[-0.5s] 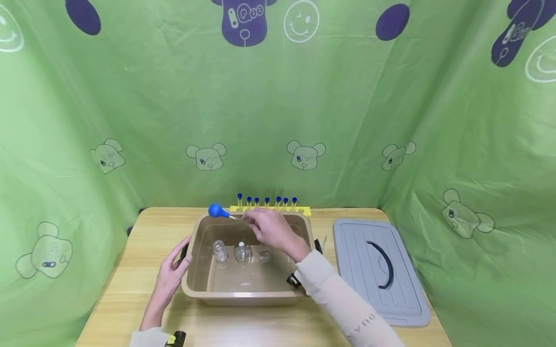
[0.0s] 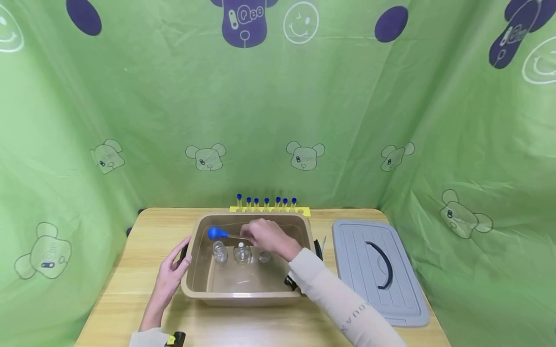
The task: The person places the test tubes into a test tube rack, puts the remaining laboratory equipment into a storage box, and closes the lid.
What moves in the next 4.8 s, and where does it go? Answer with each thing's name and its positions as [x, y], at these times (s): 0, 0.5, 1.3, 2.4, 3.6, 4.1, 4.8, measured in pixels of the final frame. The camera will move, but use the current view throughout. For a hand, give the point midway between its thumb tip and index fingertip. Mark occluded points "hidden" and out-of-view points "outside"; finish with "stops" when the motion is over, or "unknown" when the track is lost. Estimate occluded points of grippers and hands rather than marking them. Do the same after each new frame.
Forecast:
glass pipette with blue bulb: [244, 239] [245, 250] [249, 267] hidden hidden [255, 265] [255, 265]
right hand: [261, 236] [261, 247] [266, 261] unknown

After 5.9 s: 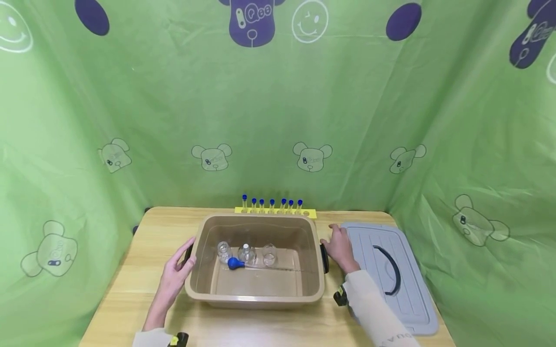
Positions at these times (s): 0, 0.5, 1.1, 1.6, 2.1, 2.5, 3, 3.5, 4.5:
metal tweezers: hidden hidden hidden [328, 246] [330, 245] [332, 235] [334, 218] [327, 202] [296, 191]
right hand: [339, 231] [338, 241] [337, 243] [339, 250] [343, 251] [344, 239] [345, 221] [340, 206] [310, 193]

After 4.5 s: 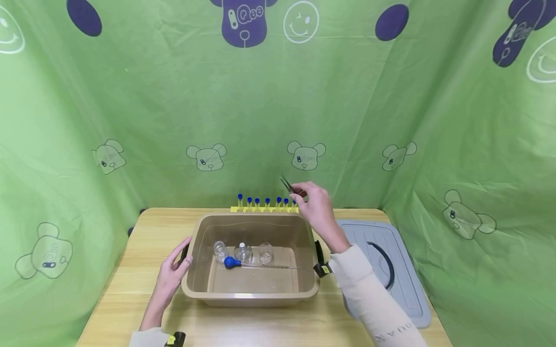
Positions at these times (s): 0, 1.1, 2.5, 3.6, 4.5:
metal tweezers: [290, 189] [251, 213] [244, 271] [250, 276] [266, 278]
right hand: [304, 191] [267, 217] [263, 268] [268, 273] [262, 264]

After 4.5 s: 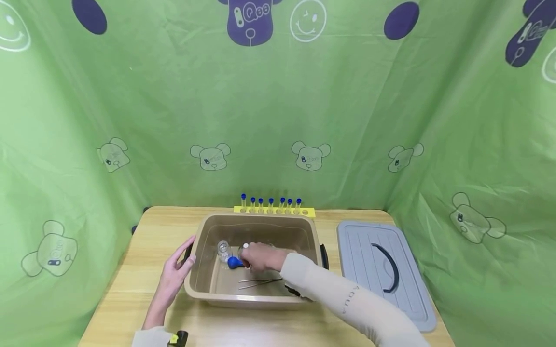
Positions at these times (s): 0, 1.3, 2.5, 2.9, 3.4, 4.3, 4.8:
tan plastic storage box: [255, 261] [255, 261] [269, 260] stops
left hand: [210, 244] [209, 244] [223, 245] stops
right hand: [265, 265] [392, 222] [411, 267] [409, 270] [408, 273] [409, 270] [413, 271]

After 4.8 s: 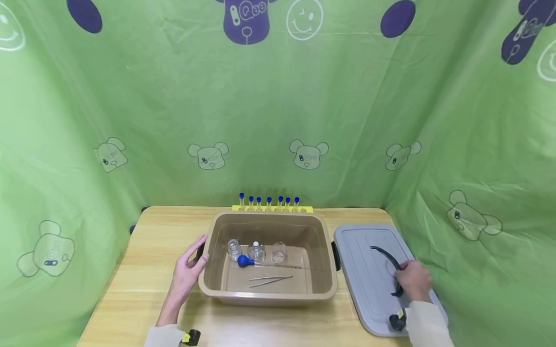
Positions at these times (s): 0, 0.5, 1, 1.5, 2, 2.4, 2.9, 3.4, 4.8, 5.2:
gray lid with black handle: [387, 276] [391, 278] [392, 269] [395, 253] [383, 242] [362, 238] [332, 243] [307, 252] [271, 255] [266, 254]
right hand: [411, 269] [415, 268] [420, 258] [423, 239] [409, 225] [390, 219] [360, 220] [332, 226] [291, 229] [285, 229]

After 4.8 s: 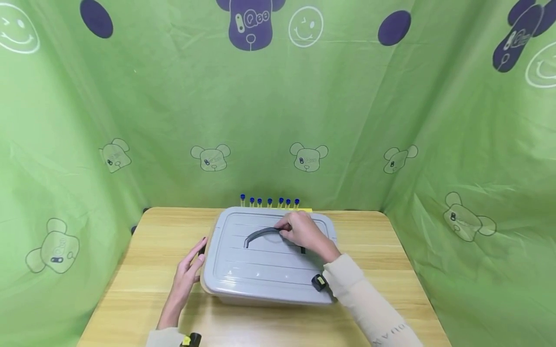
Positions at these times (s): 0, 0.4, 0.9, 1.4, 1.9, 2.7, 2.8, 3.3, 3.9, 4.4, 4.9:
right hand: [291, 229] [285, 229] [285, 230] [310, 217] [346, 226] [341, 244] stops

